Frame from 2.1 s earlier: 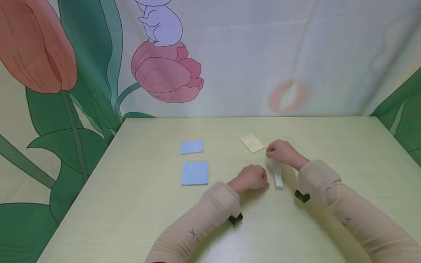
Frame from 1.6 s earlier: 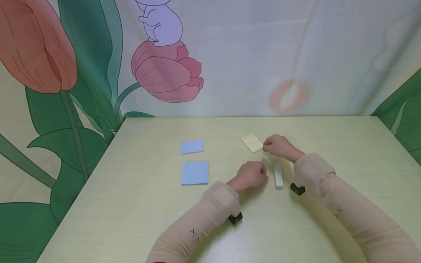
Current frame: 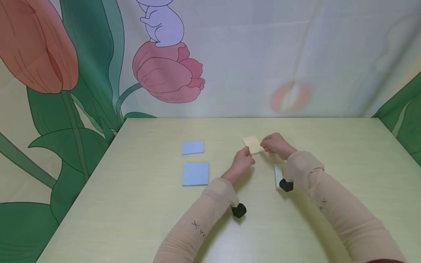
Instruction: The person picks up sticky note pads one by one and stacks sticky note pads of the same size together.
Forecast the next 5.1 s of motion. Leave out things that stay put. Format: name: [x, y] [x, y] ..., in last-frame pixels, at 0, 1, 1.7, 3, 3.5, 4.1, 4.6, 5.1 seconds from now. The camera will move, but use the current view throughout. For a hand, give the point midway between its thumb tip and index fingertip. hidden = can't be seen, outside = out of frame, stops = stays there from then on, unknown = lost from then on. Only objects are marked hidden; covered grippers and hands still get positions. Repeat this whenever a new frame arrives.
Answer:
yellow rectangular sticky note pad: [253, 145] [254, 147] [253, 153] [251, 166] [251, 170] [250, 174] [246, 177] [247, 178]
left hand: [241, 151] [235, 142] [236, 146] [232, 159] [233, 158] [232, 162] [230, 165] [231, 165]
right hand: [251, 142] [250, 139] [249, 144] [248, 156] [248, 158] [246, 162] [244, 164] [243, 164]

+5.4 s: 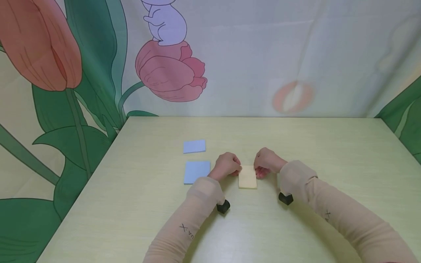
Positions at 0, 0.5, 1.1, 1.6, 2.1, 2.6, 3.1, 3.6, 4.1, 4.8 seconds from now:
small blue rectangular sticky note pad: [195, 146] [195, 146] [195, 146] [195, 146] [195, 146] [195, 146] [196, 146] [201, 146] [206, 146] [213, 149]
left hand: [232, 164] [231, 160] [215, 148] [199, 142] [186, 143] [184, 145] [183, 146] [188, 147] [192, 147] [199, 148]
right hand: [245, 163] [244, 162] [235, 153] [225, 147] [214, 147] [208, 146] [204, 144] [205, 144] [210, 144] [217, 147]

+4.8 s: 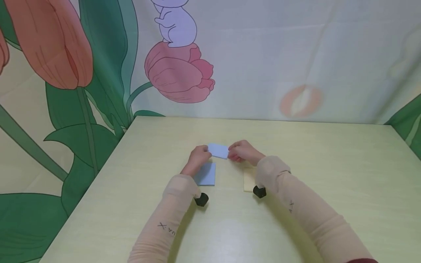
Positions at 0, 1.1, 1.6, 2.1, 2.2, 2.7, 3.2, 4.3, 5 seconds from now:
small blue rectangular sticky note pad: [218, 150] [221, 150] [223, 151] [224, 151] [225, 152] [227, 154] [229, 156] [231, 157] [236, 157]
left hand: [204, 149] [209, 149] [210, 153] [210, 146] [211, 146] [214, 147] [216, 147] [223, 165] [218, 160]
right hand: [223, 149] [224, 146] [227, 147] [225, 144] [225, 144] [228, 146] [230, 148] [226, 147] [235, 143]

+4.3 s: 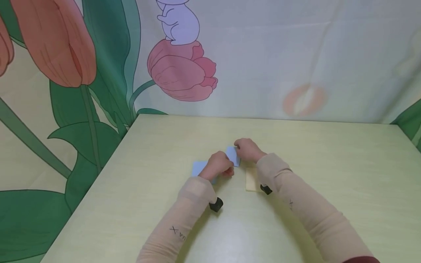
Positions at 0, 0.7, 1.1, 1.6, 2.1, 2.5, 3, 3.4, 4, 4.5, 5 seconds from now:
left hand: [225, 163] [220, 159] [221, 160] [221, 159] stops
right hand: [229, 145] [238, 142] [237, 143] [240, 146] [243, 147] [241, 145] [243, 147] [243, 147] [244, 148] [240, 149] [240, 152]

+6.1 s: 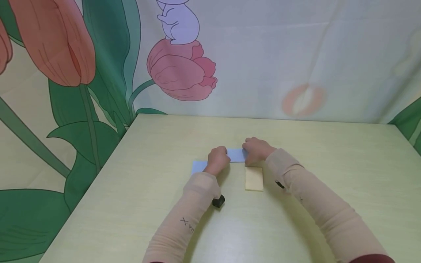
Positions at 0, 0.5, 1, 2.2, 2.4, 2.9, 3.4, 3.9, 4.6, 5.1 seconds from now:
small blue rectangular sticky note pad: [237, 156] [238, 155] [239, 155] [245, 150] [245, 150] [246, 150] [246, 152] [248, 154] [250, 159] [251, 160]
left hand: [220, 154] [220, 154] [221, 154] [219, 154] [220, 155] [220, 155] [221, 156] [223, 157] [226, 158] [228, 160]
right hand: [238, 155] [238, 155] [239, 153] [243, 151] [243, 151] [243, 154] [243, 157] [243, 159] [246, 163] [247, 165]

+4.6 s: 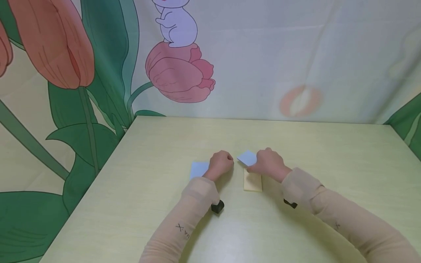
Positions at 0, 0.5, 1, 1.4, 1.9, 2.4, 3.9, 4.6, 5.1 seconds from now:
small blue rectangular sticky note pad: [249, 159] [249, 161] [251, 164] [251, 166] [252, 170] [252, 172] [253, 176] stops
left hand: [225, 159] [226, 161] [227, 161] [228, 162] [229, 163] [230, 166] [231, 176] [234, 177] [234, 177]
right hand: [244, 164] [246, 166] [247, 169] [247, 172] [247, 175] [247, 177] [256, 173] [256, 178] [255, 178]

